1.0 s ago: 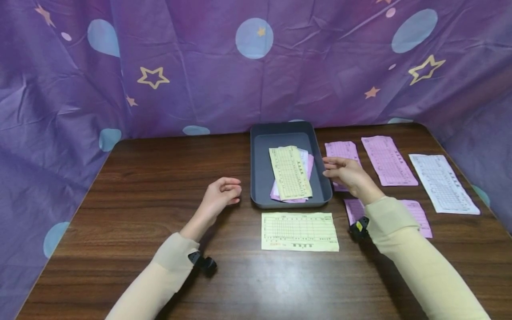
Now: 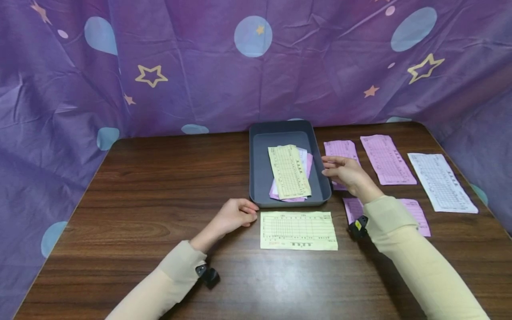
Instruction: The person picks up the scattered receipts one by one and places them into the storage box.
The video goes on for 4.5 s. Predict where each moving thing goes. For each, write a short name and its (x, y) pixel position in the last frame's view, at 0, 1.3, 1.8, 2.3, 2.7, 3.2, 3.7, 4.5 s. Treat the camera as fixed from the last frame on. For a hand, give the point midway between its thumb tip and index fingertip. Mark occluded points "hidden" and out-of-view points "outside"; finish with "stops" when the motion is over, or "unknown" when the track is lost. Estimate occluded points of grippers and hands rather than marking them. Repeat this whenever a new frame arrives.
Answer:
yellow receipt: (298, 230) (299, 234) (296, 218) (287, 192) (279, 173) (279, 167) (284, 169) (290, 174)
left hand: (265, 212) (272, 217) (269, 204) (258, 184) (252, 171) (255, 165) (263, 163) (268, 164)

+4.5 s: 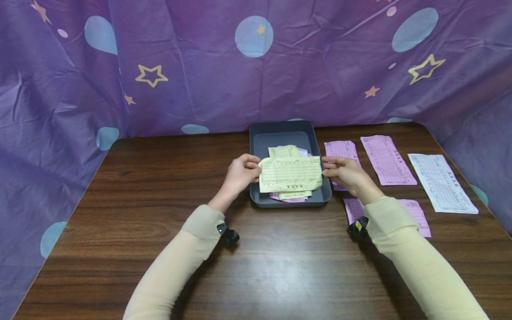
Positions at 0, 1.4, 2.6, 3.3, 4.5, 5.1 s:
pink receipt: (342, 152) (342, 152) (342, 152) (342, 152) (346, 168) (346, 170)
right hand: (327, 165) (327, 164) (333, 163) (358, 164) (366, 173) (366, 175)

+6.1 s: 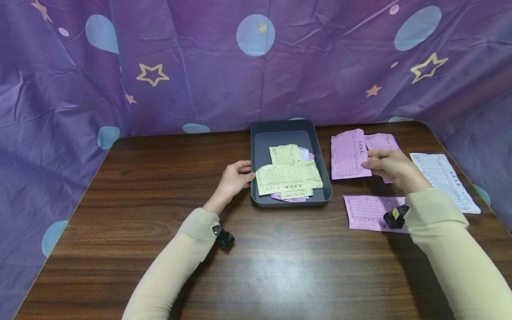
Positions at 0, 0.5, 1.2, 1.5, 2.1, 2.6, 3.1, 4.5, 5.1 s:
pink receipt: (350, 155) (338, 149) (323, 142) (310, 149) (293, 160) (288, 164) (288, 165) (285, 170) (285, 170)

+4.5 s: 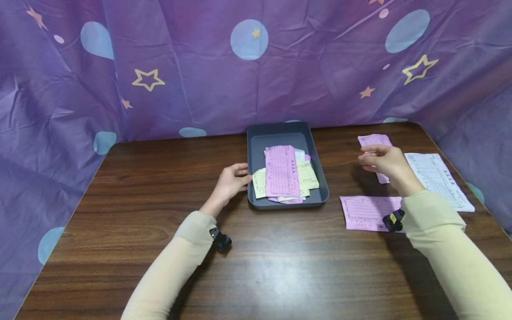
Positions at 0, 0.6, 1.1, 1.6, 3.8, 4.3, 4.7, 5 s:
pink receipt: (378, 144) (378, 144) (378, 144) (378, 144) (379, 149) (363, 138) (350, 130) (330, 135)
right hand: (363, 154) (392, 155) unknown

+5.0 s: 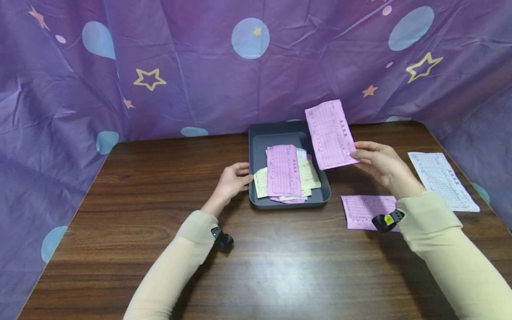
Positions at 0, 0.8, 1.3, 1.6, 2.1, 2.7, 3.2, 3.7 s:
pink receipt: (331, 134) (292, 160) (286, 167) (284, 170) (286, 175) stops
right hand: (355, 151) (316, 168) (312, 173) (312, 174) (314, 173) (338, 166) (383, 172) (403, 182)

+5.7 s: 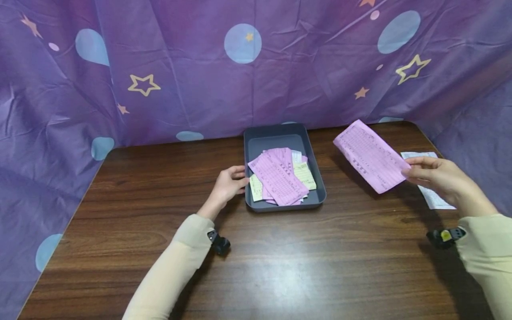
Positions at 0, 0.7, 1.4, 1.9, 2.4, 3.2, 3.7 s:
pink receipt: (371, 156) (337, 145) (292, 161) (281, 169) (280, 175) stops
right hand: (405, 168) (370, 157) (322, 167) (312, 173) (312, 175) (319, 172) (368, 158)

